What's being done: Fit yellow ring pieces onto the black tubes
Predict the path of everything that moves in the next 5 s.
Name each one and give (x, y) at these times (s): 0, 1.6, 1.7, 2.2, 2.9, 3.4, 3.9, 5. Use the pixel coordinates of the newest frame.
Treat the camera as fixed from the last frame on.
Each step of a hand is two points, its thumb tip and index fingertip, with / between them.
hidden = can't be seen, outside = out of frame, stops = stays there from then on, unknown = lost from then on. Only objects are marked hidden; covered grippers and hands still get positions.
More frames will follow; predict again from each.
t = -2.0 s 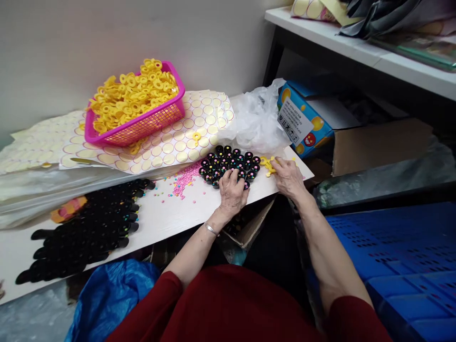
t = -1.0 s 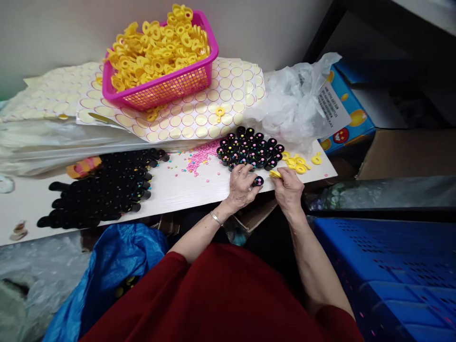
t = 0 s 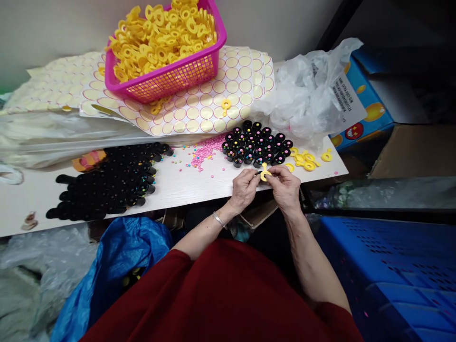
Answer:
black tube: (259, 175) (259, 179) (259, 177) (264, 193) (263, 204) hidden hidden hidden
yellow ring piece: (264, 174) (260, 174) (260, 172) (268, 192) (267, 203) hidden hidden hidden
black tube: (237, 162) (237, 162) (237, 162) (237, 162) (237, 162) (237, 162) (253, 172) (257, 176)
yellow ring piece: hidden (289, 167) (289, 167) (289, 167) (289, 167) (289, 167) (283, 169) (261, 182)
left hand: (260, 174)/(262, 174) (262, 168)/(261, 172) (267, 176)/(263, 172) (272, 202)/(271, 190) (266, 207)/(269, 206) (240, 166)/(234, 163) (257, 177)/(253, 175) (262, 189)/(258, 188)
right hand: (267, 173)/(268, 172) (263, 167)/(261, 173) (265, 169)/(264, 174) (274, 172)/(271, 185) (264, 211)/(257, 196) (260, 212)/(251, 204) (282, 171)/(283, 171) (257, 188)/(261, 172)

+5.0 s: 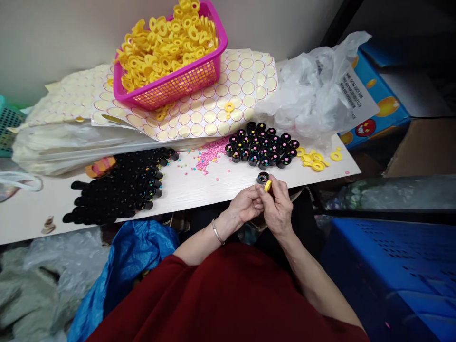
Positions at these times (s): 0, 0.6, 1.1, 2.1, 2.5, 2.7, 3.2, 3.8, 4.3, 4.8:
black tube: (263, 179) (260, 179) (263, 180) (263, 183) (261, 181) (264, 184) (282, 210) (262, 189) (250, 182) (249, 185)
yellow ring piece: (268, 185) (265, 177) (263, 177) (263, 179) (263, 178) (266, 182) (284, 206) (264, 188) (252, 179) (250, 182)
left hand: (269, 192)/(265, 191) (259, 173)/(260, 174) (263, 173)/(266, 175) (263, 170)/(264, 177) (272, 186)/(269, 176) (275, 191)/(269, 181) (290, 216)/(286, 202) (271, 195)/(265, 186) (249, 177)/(252, 174) (250, 175)/(252, 179)
right hand: (264, 191)/(267, 174) (263, 179)/(260, 173) (265, 172)/(261, 171) (263, 170)/(265, 176) (262, 170)/(266, 175) (282, 173)/(272, 178) (305, 217)/(282, 195) (269, 187)/(266, 180) (249, 182)/(249, 176) (251, 174)/(251, 175)

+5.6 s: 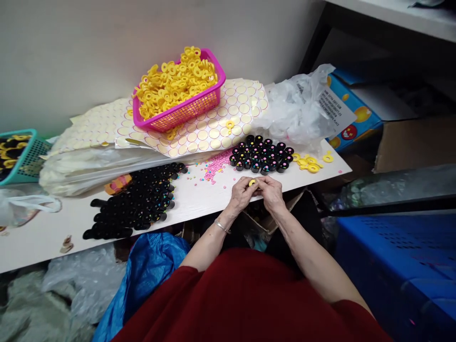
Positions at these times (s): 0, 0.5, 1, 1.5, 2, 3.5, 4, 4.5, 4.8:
black tube: (252, 184) (250, 186) (253, 188) (285, 216) (281, 217) hidden hidden hidden hidden
yellow ring piece: (252, 182) (252, 184) (254, 187) (287, 215) (284, 217) hidden hidden hidden hidden
left hand: (258, 182)/(258, 183) (261, 186)/(259, 186) (264, 193)/(258, 188) (290, 218)/(282, 216) (286, 220)/(287, 219) (267, 189)/(263, 183) (264, 189)/(263, 181) (264, 179)/(265, 184) (261, 178)/(263, 183)
right hand: (255, 176)/(255, 181) (250, 175)/(256, 181) (267, 189)/(265, 188) (284, 222)/(281, 203) (281, 219)/(278, 203) (268, 181)/(269, 182) (264, 182)/(262, 183) (265, 178)/(264, 187) (261, 176)/(263, 183)

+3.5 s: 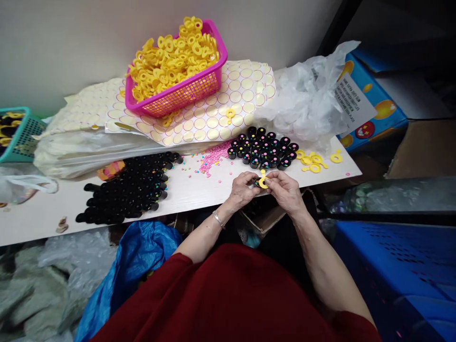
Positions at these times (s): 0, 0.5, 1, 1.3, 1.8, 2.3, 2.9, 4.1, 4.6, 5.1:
black tube: (256, 182) (256, 183) (259, 186) (258, 186) (258, 191) (269, 207) (268, 203) (259, 215) (254, 209) hidden
yellow ring piece: (263, 181) (257, 180) (259, 181) (259, 182) (262, 189) (272, 206) (272, 202) (264, 214) (257, 208) hidden
left hand: (263, 187)/(259, 180) (259, 187)/(260, 178) (260, 176)/(261, 182) (258, 175)/(259, 179) (269, 198)/(264, 186) (273, 213)/(279, 206) (272, 212)/(275, 205) (263, 220)/(269, 214) (256, 212)/(262, 212) (234, 154)/(231, 151)
right hand: (264, 179)/(265, 179) (260, 179)/(258, 180) (262, 175)/(259, 184) (258, 173)/(260, 180) (266, 175)/(264, 187) (271, 202)/(263, 194) (271, 209)/(262, 193) (257, 220)/(256, 204) (250, 211)/(250, 202) (256, 205)/(258, 208)

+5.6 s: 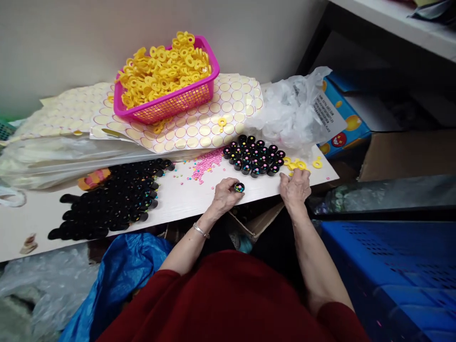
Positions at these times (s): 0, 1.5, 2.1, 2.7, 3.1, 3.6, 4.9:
black tube: (239, 188) (239, 189) (241, 187) (227, 188) (227, 186) (227, 187) (237, 190)
yellow ring piece: hidden (244, 185) (244, 185) (228, 184) (230, 185) (229, 184) (240, 188)
left hand: (242, 193)/(240, 185) (237, 182)/(237, 184) (241, 182)/(243, 185) (226, 175)/(228, 179) (227, 176)/(227, 179) (226, 175)/(227, 179) (246, 193)/(239, 184)
right hand: (283, 173)/(289, 172) (242, 189)/(242, 184) (241, 188)/(239, 182) (228, 175)/(226, 179) (226, 176)/(228, 179) (226, 176)/(229, 178) (251, 193)/(246, 186)

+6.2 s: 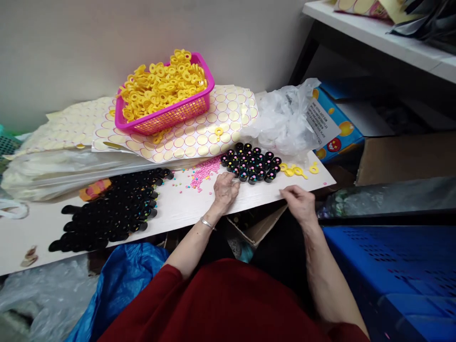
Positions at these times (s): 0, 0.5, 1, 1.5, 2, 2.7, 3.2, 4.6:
black tube: (243, 177) (244, 178) (234, 193) (234, 193) (236, 194) (231, 194) (249, 208) hidden
yellow ring piece: hidden (288, 169) (238, 192) (236, 190) (237, 191) (234, 192) (251, 206) hidden
left hand: (237, 181)/(237, 178) (245, 182)/(242, 182) (232, 193)/(234, 187) (235, 186)/(238, 189) (236, 184)/(237, 189) (242, 198)/(238, 191) (256, 211)/(256, 203) (247, 191)/(247, 185)
right hand: (281, 190)/(280, 192) (293, 172)/(289, 171) (243, 195)/(242, 190) (240, 192)/(239, 189) (236, 183)/(237, 190) (239, 182)/(237, 191) (251, 199)/(247, 197) (285, 172)/(285, 175)

